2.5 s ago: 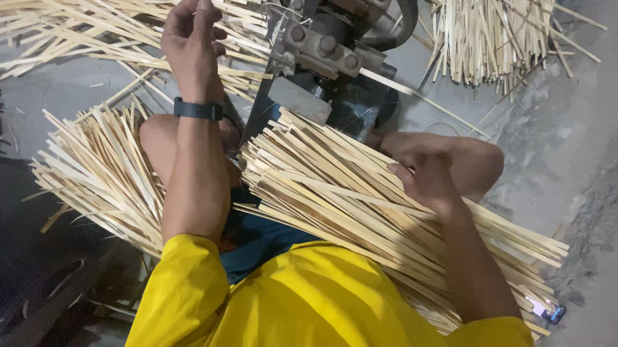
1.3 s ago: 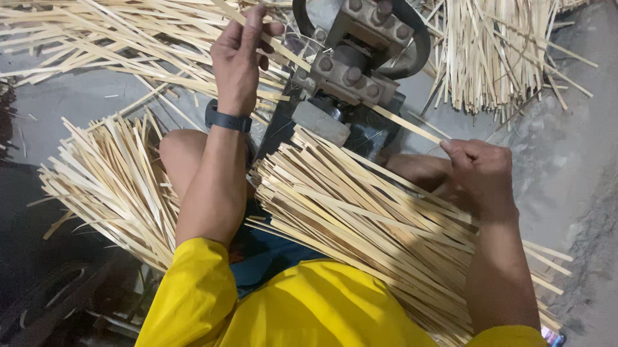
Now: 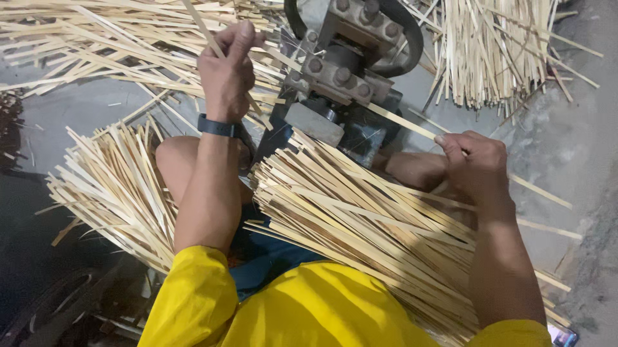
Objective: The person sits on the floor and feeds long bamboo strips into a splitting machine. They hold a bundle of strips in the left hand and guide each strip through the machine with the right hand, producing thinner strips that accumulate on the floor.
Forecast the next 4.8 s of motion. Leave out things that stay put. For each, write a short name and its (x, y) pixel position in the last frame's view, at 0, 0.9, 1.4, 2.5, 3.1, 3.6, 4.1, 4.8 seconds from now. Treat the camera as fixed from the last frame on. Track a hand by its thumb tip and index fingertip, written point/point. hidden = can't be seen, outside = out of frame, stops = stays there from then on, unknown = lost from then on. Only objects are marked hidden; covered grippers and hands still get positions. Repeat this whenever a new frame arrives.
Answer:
bundle of split bamboo strips: (227, 60) (193, 63) (283, 99) (172, 124) (172, 66) (221, 59) (225, 66) (227, 63)
bamboo strip: (415, 127) (151, 36) (319, 108) hidden hidden hidden hidden hidden
bamboo strip: hidden hidden hidden (494, 214) (486, 187) (497, 166) (257, 54) hidden
left hand: (242, 26)/(250, 38) (152, 4)/(177, 1) (316, 95)/(335, 102) (149, 110)/(173, 112) (178, 31)/(198, 39) (242, 36)/(247, 32) (240, 37)/(249, 47) (248, 40)/(253, 38)
right hand: (442, 140)/(444, 140) (429, 194)/(432, 185) (369, 121)/(377, 81) (482, 158)/(494, 131) (499, 187)/(495, 185) (462, 145)/(465, 145) (408, 187)/(409, 186) (465, 155)/(470, 158)

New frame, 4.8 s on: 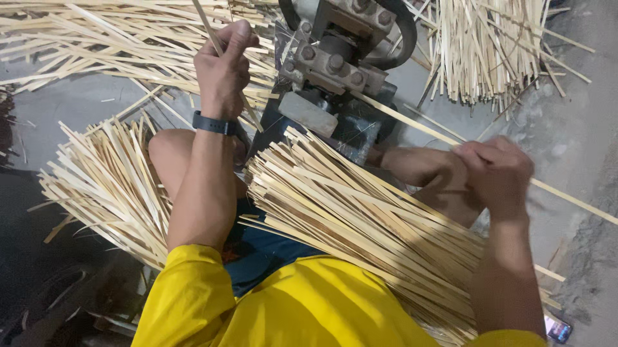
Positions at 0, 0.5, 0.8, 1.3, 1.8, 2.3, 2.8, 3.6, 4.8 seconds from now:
bundle of split bamboo strips: (220, 53) (217, 45) (212, 47) (189, 50) (218, 39) (219, 40) (218, 50) (215, 49) (226, 51)
bamboo strip: (488, 160) (349, 88) (225, 19) hidden hidden hidden hidden hidden hidden
bamboo strip: hidden hidden hidden (494, 153) (485, 148) (384, 105) hidden hidden hidden
bamboo strip: hidden hidden hidden hidden hidden hidden (451, 209) (465, 203) hidden
left hand: (241, 29)/(246, 29) (233, 14)/(246, 15) (219, 15)/(232, 17) (171, 11)/(188, 14) (235, 15)/(239, 17) (231, 16)/(242, 19) (224, 18)/(235, 27) (220, 25)/(227, 34) (227, 26)/(241, 36)
right hand: (460, 147)/(465, 150) (438, 138)/(437, 134) (401, 189)/(404, 182) (503, 154)/(504, 152) (457, 129)/(457, 133) (427, 136)/(428, 131) (411, 194)/(417, 185) (430, 199)/(435, 192) (394, 184)/(399, 181)

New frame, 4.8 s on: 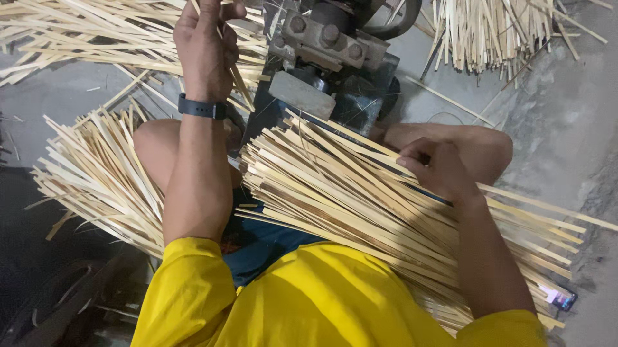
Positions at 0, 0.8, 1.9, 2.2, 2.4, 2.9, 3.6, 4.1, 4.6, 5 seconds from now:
bundle of split bamboo strips: (208, 24) (203, 20) (166, 20) (174, 11) (173, 16) (189, 16) (166, 19) (203, 19) (199, 25) (197, 21)
bamboo strip: (464, 181) (496, 130) hidden hidden hidden hidden hidden hidden hidden hidden
bamboo strip: hidden hidden (491, 143) (492, 126) (437, 98) outside hidden hidden hidden hidden
bamboo strip: hidden hidden hidden hidden hidden hidden (497, 129) (395, 84) hidden hidden
bamboo strip: hidden hidden hidden hidden hidden hidden (439, 183) (439, 183) (452, 175) (499, 129)
left hand: outside/(223, 5) outside outside outside outside outside outside outside outside outside
right hand: (398, 162)/(403, 158) (449, 113)/(451, 106) (477, 133)/(470, 131) (455, 106)/(456, 108) (425, 91)/(427, 92) (409, 159)/(409, 146) (480, 127)/(482, 120) (432, 101)/(433, 93) (415, 156)/(414, 152) (465, 120)/(471, 115)

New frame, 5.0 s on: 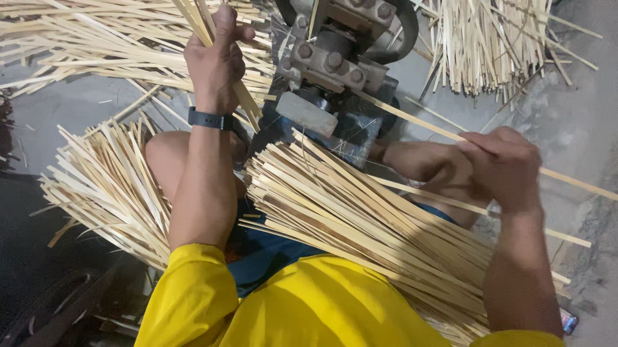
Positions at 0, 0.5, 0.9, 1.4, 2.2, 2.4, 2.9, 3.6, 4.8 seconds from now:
bundle of split bamboo strips: (212, 46) (222, 43) (226, 46) (188, 52) (213, 45) (209, 45) (181, 45) (204, 50) (182, 47)
bamboo strip: (492, 151) (388, 104) hidden hidden hidden hidden hidden hidden hidden
bamboo strip: hidden hidden hidden (487, 156) (349, 83) (229, 20) hidden hidden hidden
bamboo strip: hidden hidden hidden hidden hidden hidden (471, 179) (486, 154) hidden
bamboo strip: hidden hidden hidden hidden hidden hidden hidden (486, 185) (496, 154)
left hand: (223, 12)/(237, 22) (237, 14)/(248, 15) (238, 14)/(249, 11) (167, 6)/outside (232, 7)/(248, 20) (224, 3)/(235, 12) (144, 10)/(172, 1) (216, 13)/(228, 18) (165, 7)/outside
right hand: (461, 142)/(466, 137) (423, 121)/(423, 111) (404, 189)/(408, 187) (490, 152)/(488, 153) (449, 132)/(451, 126) (404, 180)/(401, 164) (460, 168)/(456, 167) (448, 141)/(451, 134) (497, 146)/(497, 147)

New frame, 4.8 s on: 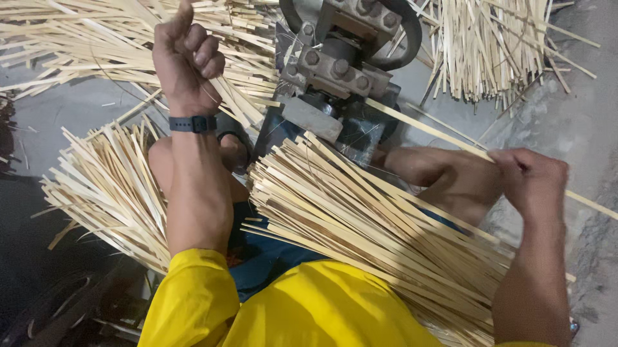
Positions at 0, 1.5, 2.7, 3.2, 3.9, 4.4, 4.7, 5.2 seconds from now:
bundle of split bamboo strips: (188, 53) (196, 49) (210, 59) (212, 54) (221, 59) (219, 55) (219, 54) (202, 56)
bamboo strip: hidden hidden hidden (496, 155) (374, 95) hidden hidden hidden
bamboo strip: hidden hidden hidden hidden hidden (491, 159) (429, 128) hidden
left hand: (173, 14)/(187, 6) (183, 12)/(206, 42) (221, 22)/(222, 34) (225, 20)/(231, 28) (238, 26)/(246, 36) (239, 26)/(243, 32) (239, 25)/(245, 33) (216, 20)/(215, 29)
right hand: (498, 153)/(498, 154) (454, 140)/(456, 139) (399, 178)/(404, 174) (480, 153)/(486, 143) (415, 176)/(413, 169) (442, 136)/(446, 135) (418, 122)/(419, 117) (417, 175)/(416, 168)

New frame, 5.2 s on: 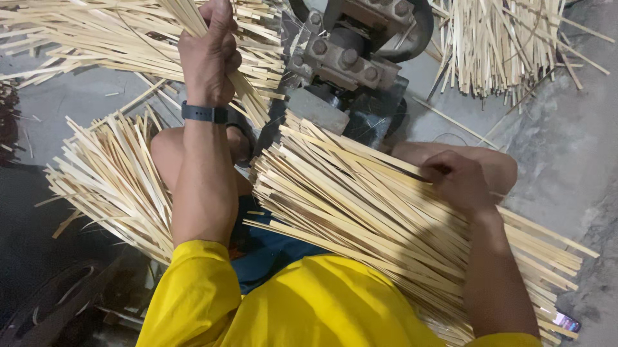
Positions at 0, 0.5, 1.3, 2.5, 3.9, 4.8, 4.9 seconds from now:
bundle of split bamboo strips: (206, 43) (207, 43) (215, 75) hidden hidden hidden hidden
bamboo strip: hidden (501, 161) (603, 125) hidden hidden hidden hidden
bamboo strip: hidden hidden hidden (513, 164) (204, 51) (230, 49) (231, 49)
bamboo strip: hidden hidden hidden hidden (509, 160) (390, 97) (325, 68)
left hand: (220, 6)/(220, 16) (223, 6)/(225, 15) (207, 24)/(250, 30) (175, 208)/(120, 228) (170, 1)/(191, 7) (244, 16)/(249, 22) (242, 17)/(249, 24)
right hand: (423, 171)/(423, 163) (516, 163)/(512, 163) (601, 124)/(601, 120) (476, 141)/(474, 141) (509, 158)/(506, 160) (377, 169)/(395, 152) (370, 183)/(389, 165)

